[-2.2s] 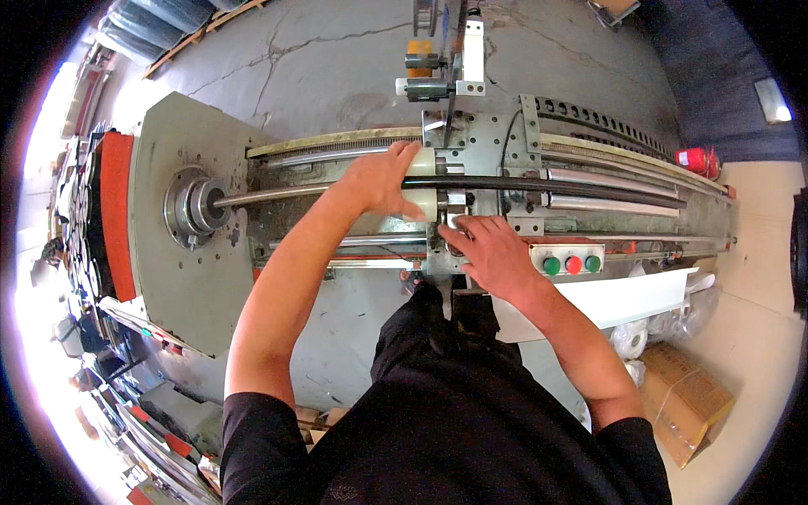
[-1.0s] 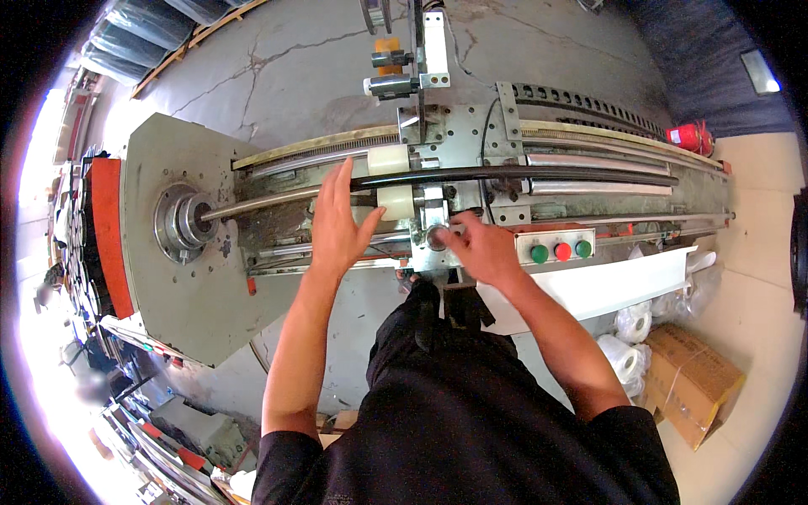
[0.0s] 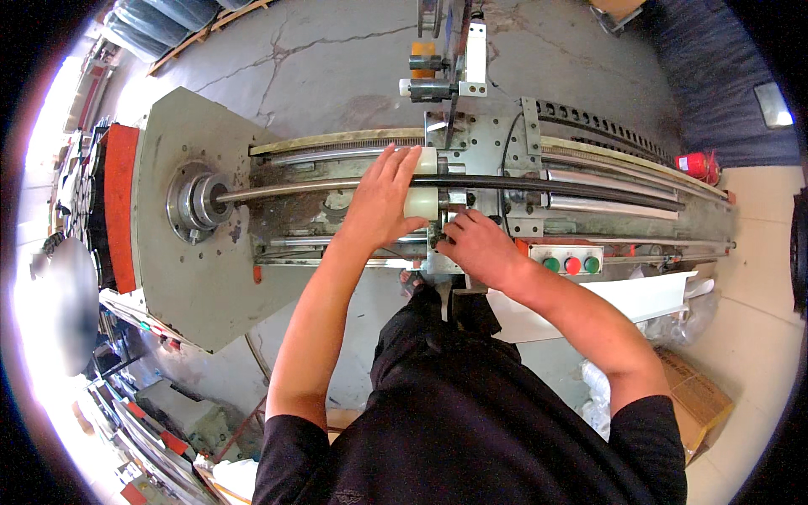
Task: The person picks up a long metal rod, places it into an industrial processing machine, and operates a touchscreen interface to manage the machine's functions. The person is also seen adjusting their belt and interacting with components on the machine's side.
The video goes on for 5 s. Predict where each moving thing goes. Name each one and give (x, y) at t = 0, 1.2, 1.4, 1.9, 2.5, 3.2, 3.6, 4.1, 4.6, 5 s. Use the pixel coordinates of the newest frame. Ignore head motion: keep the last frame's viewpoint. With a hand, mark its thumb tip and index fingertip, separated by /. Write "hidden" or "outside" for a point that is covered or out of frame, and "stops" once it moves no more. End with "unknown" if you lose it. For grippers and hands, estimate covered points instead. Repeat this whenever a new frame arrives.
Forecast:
left hand: (423, 219)/(417, 148) (412, 183)/(392, 115) (401, 182)/(361, 126) (411, 206)/(388, 147) (416, 214)/(409, 141) (425, 225)/(420, 150) (430, 225)/(422, 145) (421, 226)/(421, 144) (419, 219)/(404, 138) (403, 227)/(378, 159)
right hand: (461, 253)/(446, 241) (491, 224)/(497, 214) (490, 221)/(494, 217) (491, 210)/(490, 233) (484, 208)/(485, 234) (485, 202)/(482, 218) (483, 204)/(481, 219) (484, 204)/(482, 221) (494, 201)/(484, 215) (445, 254)/(463, 233)

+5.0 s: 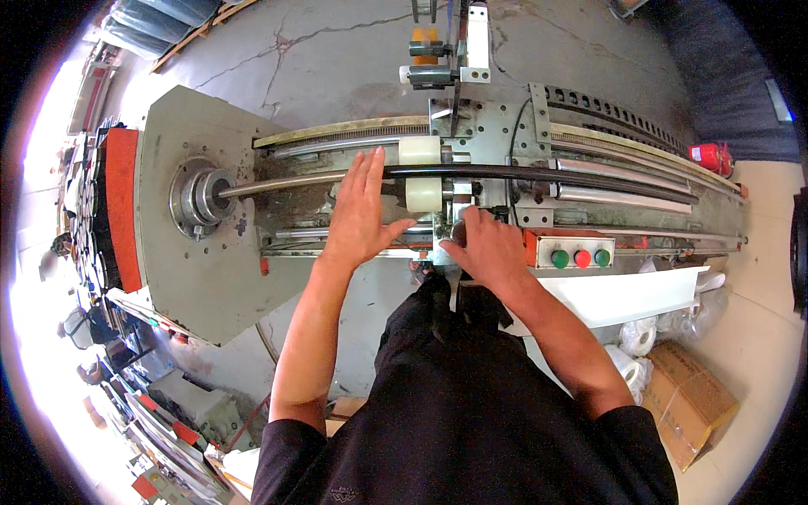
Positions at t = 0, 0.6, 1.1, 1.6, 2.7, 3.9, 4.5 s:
black locking lever: (497, 212) (495, 215) (500, 212) (499, 212) (501, 213) (516, 205) (500, 218)
left hand: (407, 219)/(379, 150) (429, 213)/(423, 136) (427, 209)/(417, 123) (418, 214)/(409, 130) (429, 210)/(429, 128) (218, 333)/(186, 337) (171, 329)/(177, 333)
right hand: (450, 246)/(469, 224) (479, 225)/(489, 201) (493, 210)/(499, 206) (455, 255)/(447, 225) (494, 201)/(507, 229) (515, 189)/(520, 212) (538, 240)/(545, 222)

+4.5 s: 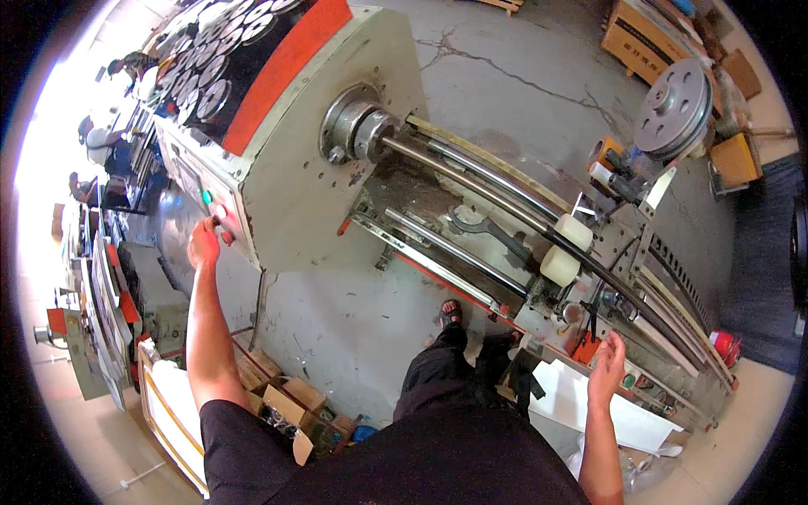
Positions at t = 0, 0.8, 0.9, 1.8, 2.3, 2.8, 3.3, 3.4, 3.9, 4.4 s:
long metal rod with black wrapping: (574, 251) (565, 254) (560, 255) (547, 279) (603, 308) (621, 325) (631, 330) stops
round metal adjustment knob: (572, 313) (548, 303) (541, 303) (539, 313) (649, 361) stops
left hand: (210, 219)/(210, 227) (525, 201)/(532, 214) (512, 196)/(516, 209) (491, 218)/(503, 220) (553, 245)/(541, 244) (554, 255)/(563, 255) (594, 275)/(594, 258) (594, 278)/(592, 257) (597, 269)/(591, 259) (610, 285)/(609, 282)
right hand: (606, 345)/(613, 334) (532, 311)/(529, 302) (527, 305)/(523, 299) (525, 325)/(521, 320) (640, 346)/(645, 333) (668, 354)/(675, 341) (676, 357)/(682, 347) (676, 357)/(681, 347) (675, 357)/(682, 342) (710, 393)/(709, 398)

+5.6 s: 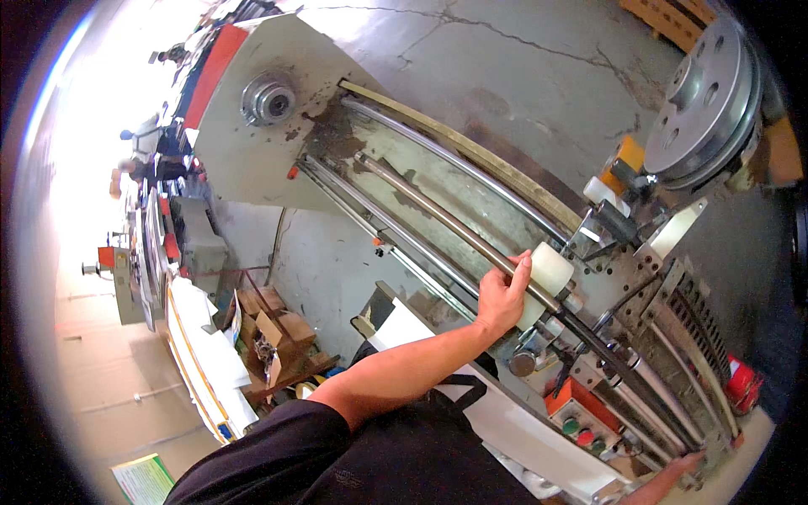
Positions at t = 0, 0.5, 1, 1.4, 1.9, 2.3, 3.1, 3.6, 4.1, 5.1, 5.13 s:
long metal rod with black wrapping: (571, 323) (555, 287) (567, 279) (568, 281) (566, 280) (559, 275) (575, 293) (576, 294) (578, 287) (607, 263) (607, 263)
left hand: (526, 260)/(527, 275) (513, 239)/(511, 263) (514, 231)/(510, 250) (515, 228)/(507, 245) (509, 226)/(504, 249) (502, 220)/(495, 249) (498, 223)/(505, 237) (490, 222)/(506, 238) (484, 220)/(505, 234) (426, 370)/(428, 355) (426, 370)/(428, 356)
right hand: (709, 444)/(702, 443) (706, 436)/(692, 436) (706, 434)/(694, 431) (708, 435)/(689, 438) (702, 433)/(685, 435) (700, 428)/(683, 434) (699, 438)/(685, 435) (699, 439)/(684, 435) (701, 434)/(683, 433) (426, 451)/(430, 447) (426, 451)/(430, 446)

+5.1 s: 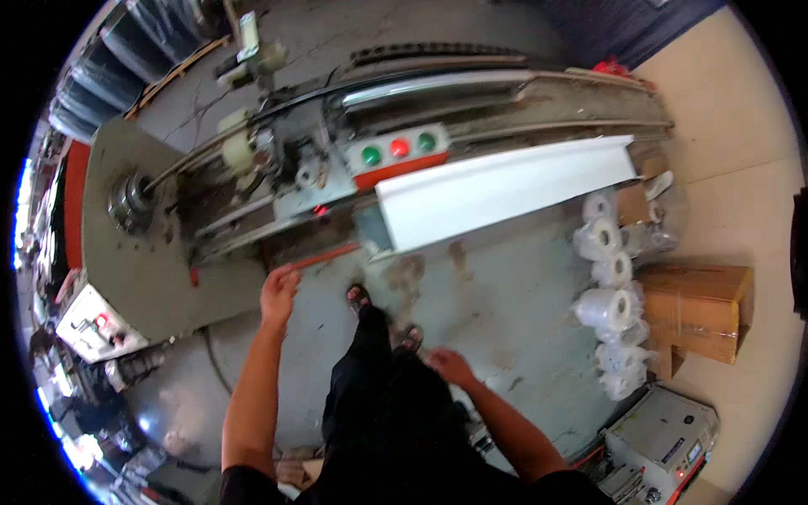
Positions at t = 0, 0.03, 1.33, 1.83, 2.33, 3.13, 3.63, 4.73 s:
left hand: (294, 272)/(291, 268) (294, 272)/(291, 268) (284, 421)/(283, 411) (290, 426)/(283, 408) (287, 439)/(288, 427) (289, 414)/(287, 411) (283, 415)/(284, 411) (369, 410)/(371, 403)
right hand: (428, 358)/(429, 354) (426, 357)/(427, 353) (428, 397)/(424, 389) (309, 380)/(304, 366) (305, 393)/(301, 372) (314, 371)/(333, 347) (283, 404)/(284, 399) (409, 386)/(414, 376)

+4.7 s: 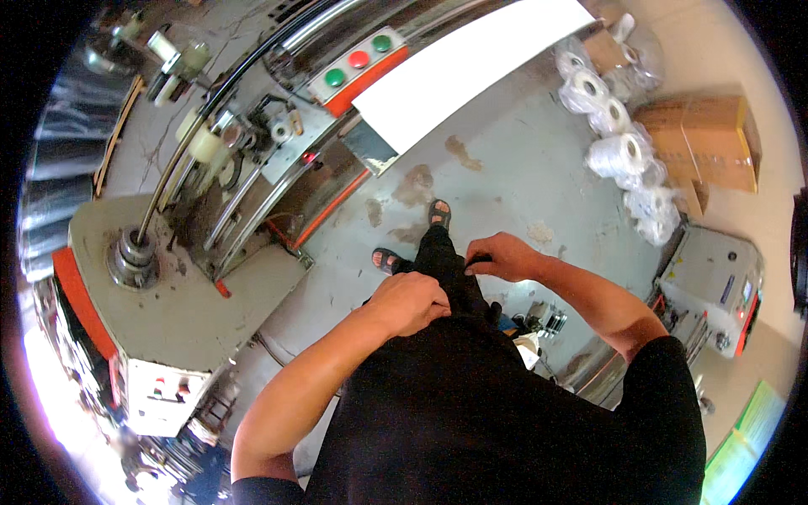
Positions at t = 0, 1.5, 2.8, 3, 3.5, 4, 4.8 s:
sliding sensor stop with black knob: (316, 164) (316, 164) (321, 164) (320, 164) (327, 157) (339, 145) (337, 146)
left hand: (444, 316)/(442, 309) (326, 253)/(326, 247) (297, 211)/(281, 189) (304, 185)/(288, 171) (315, 161)/(302, 152) (326, 145)/(314, 138) (326, 146)/(313, 138)
right hand: (470, 277)/(470, 267) (435, 262)/(431, 264) (315, 171)/(326, 165) (314, 172)/(326, 163) (323, 163)/(330, 155) (331, 149)/(334, 147) (337, 139)/(330, 151)

